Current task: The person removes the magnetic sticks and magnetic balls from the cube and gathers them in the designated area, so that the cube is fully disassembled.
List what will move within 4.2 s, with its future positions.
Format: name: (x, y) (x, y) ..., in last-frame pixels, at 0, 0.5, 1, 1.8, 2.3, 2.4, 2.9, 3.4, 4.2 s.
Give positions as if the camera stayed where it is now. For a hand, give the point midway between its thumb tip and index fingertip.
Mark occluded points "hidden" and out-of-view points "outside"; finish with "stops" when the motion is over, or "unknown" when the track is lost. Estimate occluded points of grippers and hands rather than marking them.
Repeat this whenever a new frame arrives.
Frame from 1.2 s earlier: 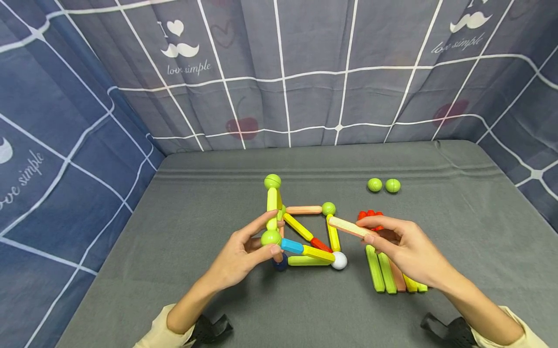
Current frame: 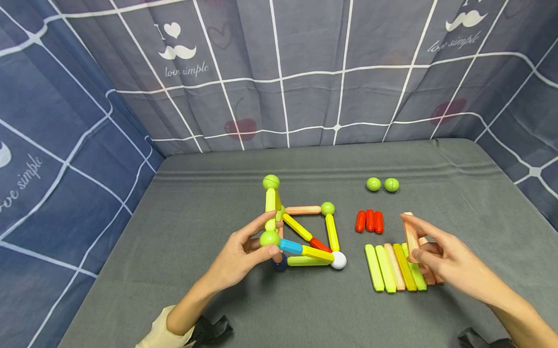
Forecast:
long peach magnetic stick: (412, 237) (438, 249) (440, 256) (439, 259) stops
right hand: (406, 235) (434, 245) (437, 252) (432, 249) (421, 238) (405, 239) (307, 250) (282, 251) (286, 246)

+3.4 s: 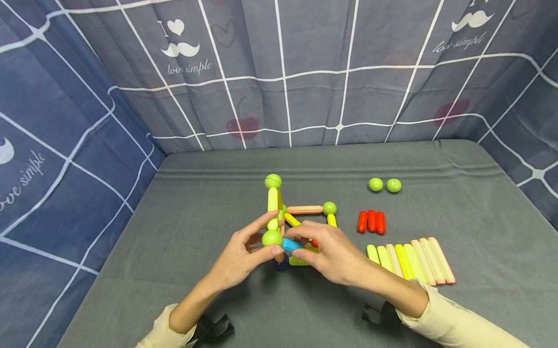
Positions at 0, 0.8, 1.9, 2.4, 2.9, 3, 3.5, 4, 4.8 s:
short blue magnetic stick: (292, 246) (295, 242) (377, 219) (394, 220) (390, 218) (389, 218) (388, 221) (384, 214) (387, 221)
right hand: (285, 251) (288, 246) (372, 219) (391, 220) (388, 219) (387, 219) (387, 220) (377, 218) (317, 262)

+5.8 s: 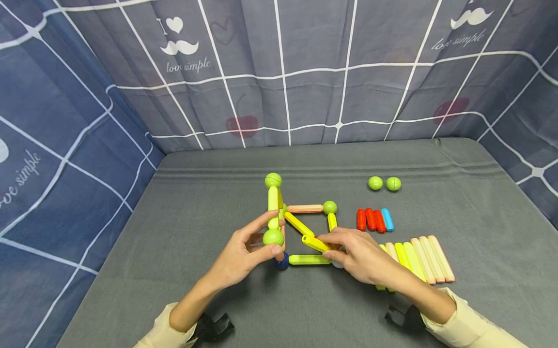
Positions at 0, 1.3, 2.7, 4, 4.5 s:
long yellow magnetic stick: (317, 245) (437, 243) (451, 258) (444, 243) (444, 243)
magnetic stick-and-ball cube frame: (303, 230) (303, 230) (303, 230) (298, 227) (288, 225)
long lime magnetic stick: (274, 204) (274, 204) (274, 204) (269, 205) (264, 214)
left hand: (278, 231) (278, 231) (279, 231) (278, 231) (269, 218)
right hand: (319, 255) (433, 239) (441, 243) (332, 252) (328, 231)

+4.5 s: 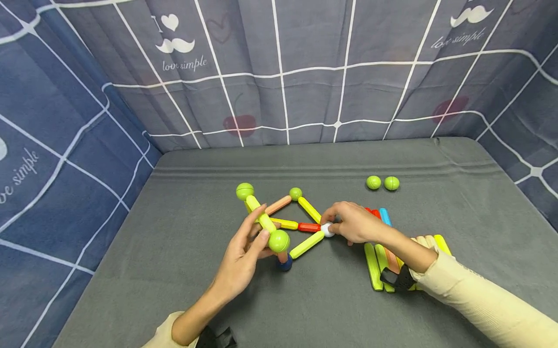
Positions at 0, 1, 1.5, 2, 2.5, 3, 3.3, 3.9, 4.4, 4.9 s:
magnetic stick-and-ball cube frame: (285, 226) (282, 227) (283, 230) (288, 233) (290, 237) stops
green magnetic ball: (279, 241) (282, 242) (314, 232) (322, 233) (328, 233) (330, 228) (335, 225) (370, 219) (410, 212) (410, 218)
short lime magnetic stick: hidden hidden (295, 237) (303, 241) (307, 243) (305, 238) (314, 232) (343, 217) (390, 207) (394, 214)
long peach magnetic stick: (282, 256) (286, 257) (310, 248) (318, 250) (323, 243) stops
long lime magnetic stick: (261, 215) (260, 220) (279, 225) (286, 231) (291, 235) (287, 232) stops
left hand: (265, 219) (249, 210) (249, 217) (256, 230) (262, 239) (257, 238) stops
right hand: (326, 232) (322, 225) (314, 205) (314, 211) (314, 243) (315, 236) (321, 231) (359, 223) (398, 213) (398, 219)

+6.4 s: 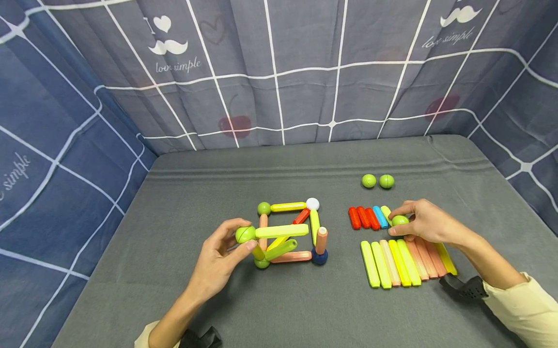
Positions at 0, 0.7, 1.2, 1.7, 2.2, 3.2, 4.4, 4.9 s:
green magnetic ball: (400, 222) (401, 207) (408, 183) (402, 179) stops
long peach magnetic stick: (321, 240) (321, 240) (321, 240) (321, 240) (321, 240) (321, 239) (390, 229) (451, 239)
right hand: (389, 227) (394, 208) (407, 182) (402, 177) (406, 174) (317, 252) (384, 223) (442, 225)

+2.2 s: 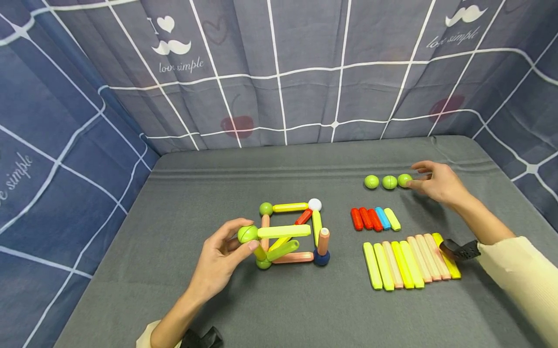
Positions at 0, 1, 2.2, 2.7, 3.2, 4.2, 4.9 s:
long peach magnetic stick: (323, 241) (323, 240) (393, 230) (455, 241) (455, 254) (450, 247) (450, 247)
right hand: (409, 175) (319, 253) (387, 224) (445, 227) (446, 239) (316, 238) (299, 238)

